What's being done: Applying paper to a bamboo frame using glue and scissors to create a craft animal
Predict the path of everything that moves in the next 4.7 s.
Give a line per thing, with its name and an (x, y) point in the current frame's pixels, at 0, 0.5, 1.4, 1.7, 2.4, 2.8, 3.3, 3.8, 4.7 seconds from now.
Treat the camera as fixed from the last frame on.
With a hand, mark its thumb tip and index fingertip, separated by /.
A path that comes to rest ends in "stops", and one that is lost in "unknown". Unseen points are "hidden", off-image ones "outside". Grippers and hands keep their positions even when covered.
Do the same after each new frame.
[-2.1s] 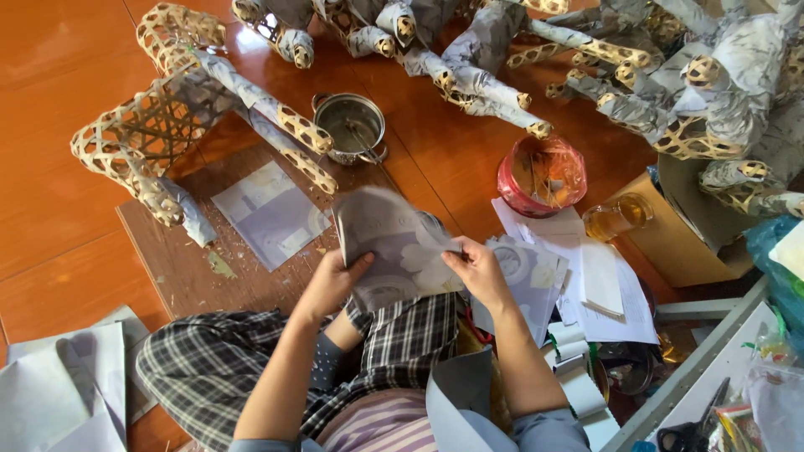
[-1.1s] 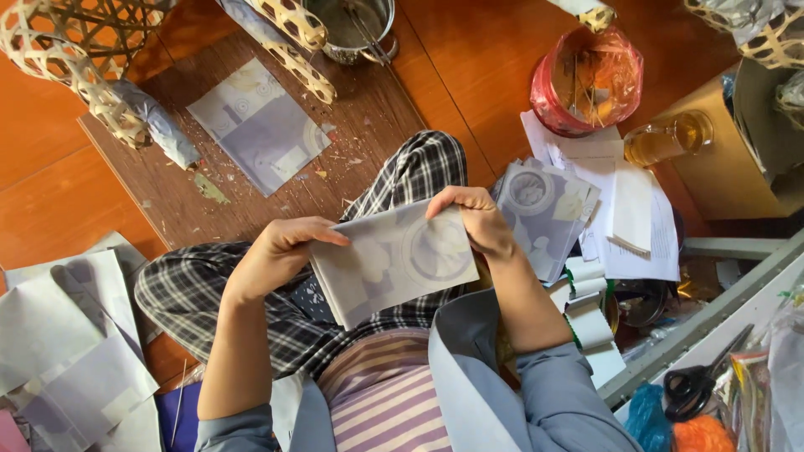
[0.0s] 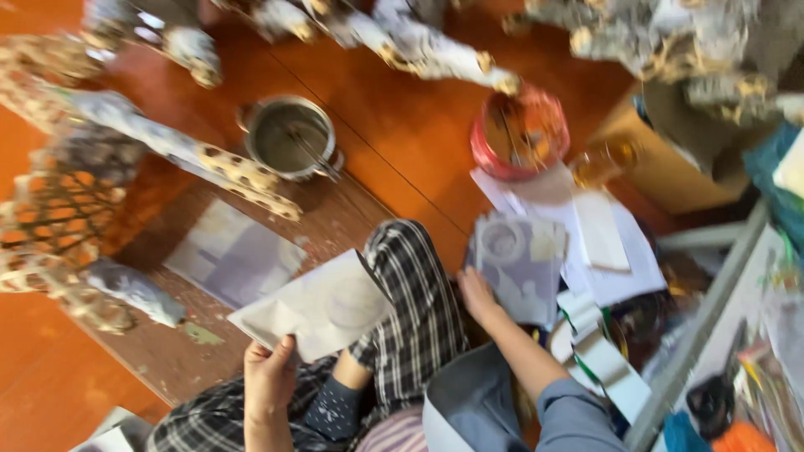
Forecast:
folded grey patterned paper: (314, 308) (270, 313) (238, 351) (225, 410) outside outside (209, 446) (212, 443) (287, 411)
red-handled scissors: hidden hidden (418, 285) (414, 321) (347, 446) (323, 421) (335, 426) (286, 430) (297, 394)
left hand: (290, 339)/(287, 325) (243, 348)/(244, 343) (216, 396)/(213, 385) outside/(203, 448) outside outside outside outside (240, 418)/(244, 418)
right hand: (460, 279)/(461, 283) (441, 257)/(439, 244) (441, 303)/(426, 276) (432, 345)/(426, 304) outside/(342, 436) (338, 445)/(312, 421) (371, 447)/(346, 428) (313, 423)/(308, 439) (312, 403)/(277, 403)

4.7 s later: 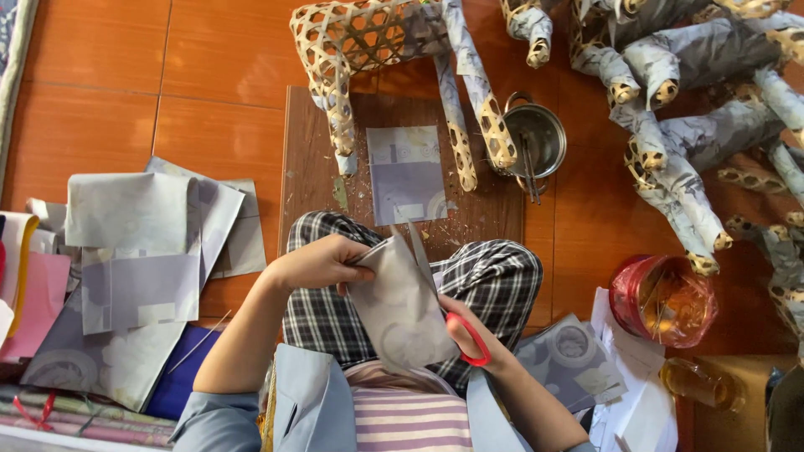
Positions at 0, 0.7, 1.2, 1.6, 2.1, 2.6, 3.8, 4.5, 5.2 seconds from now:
folded grey patterned paper: (400, 305) (516, 263) (528, 267) (494, 291) (490, 290) (484, 292) (499, 299) (552, 273) (552, 273)
red-handled scissors: (442, 308) (515, 388) (525, 374) (488, 357) (488, 349) (488, 347) (523, 250) stops
left hand: (371, 278)/(371, 279) (478, 267)/(473, 269) (488, 271)/(481, 270) (462, 292)/(457, 292) (455, 293)/(451, 294) (457, 296)/(450, 297) (492, 316)/(489, 302) (379, 210)/(359, 199) (376, 208)/(370, 203)
right hand: (454, 324)/(405, 295) (488, 407)/(484, 385) (497, 398)/(494, 368) (459, 368)/(463, 353) (466, 357)/(461, 351) (465, 343)/(463, 341) (512, 314)/(514, 304) (563, 210)/(568, 207) (526, 185)/(525, 177)

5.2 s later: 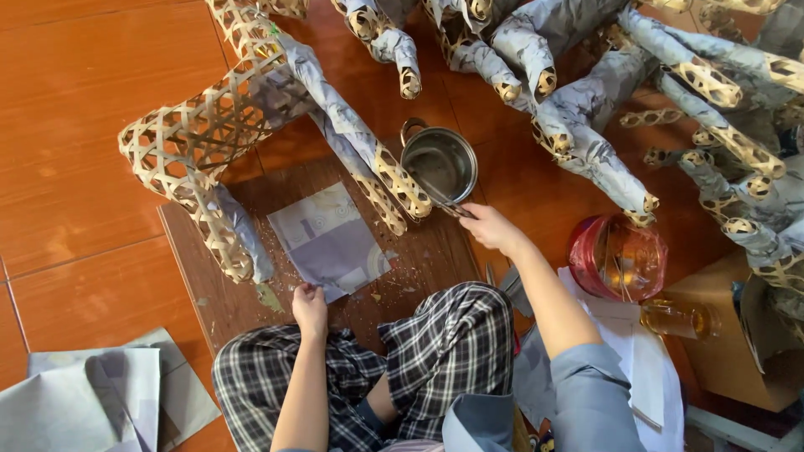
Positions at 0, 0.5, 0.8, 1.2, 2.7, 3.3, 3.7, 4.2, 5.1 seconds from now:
glue brush: (450, 203) (448, 224) (345, 241) (329, 302) (320, 269) (335, 284) (371, 293) (337, 212) (439, 201)
left hand: (321, 290)/(312, 286) (323, 285)/(315, 286) (324, 286)/(318, 288) (319, 283)/(324, 284) (325, 286)/(323, 284) (317, 282)/(319, 281) (319, 286)/(313, 284) (324, 284)/(321, 284) (307, 257)/(293, 254)
right hand: (460, 220)/(455, 209) (467, 249)/(454, 233) (375, 275)/(360, 246) (353, 358)/(343, 322) (312, 272)/(336, 272) (362, 332)/(352, 299) (387, 342)/(387, 308) (356, 269)/(353, 237) (373, 259)/(369, 253)

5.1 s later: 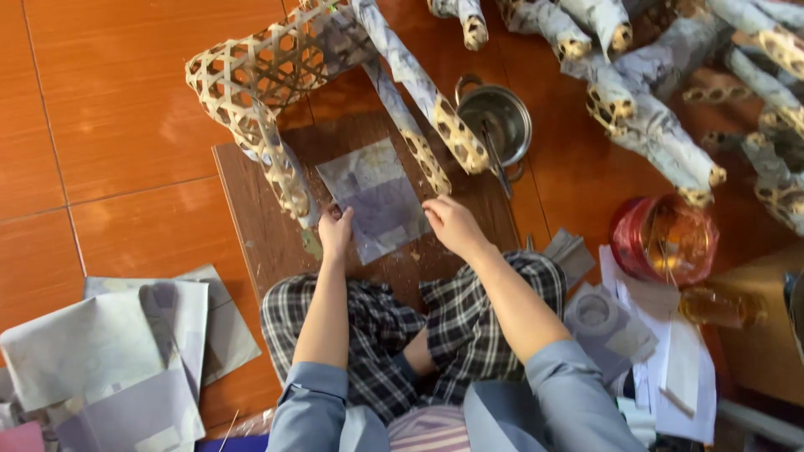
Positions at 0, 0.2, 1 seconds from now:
left hand: (355, 209)/(340, 207) (355, 191)/(337, 194) (368, 196)/(359, 195)
right hand: (426, 213)/(421, 207) (423, 211)/(418, 203) (410, 202)/(411, 185)

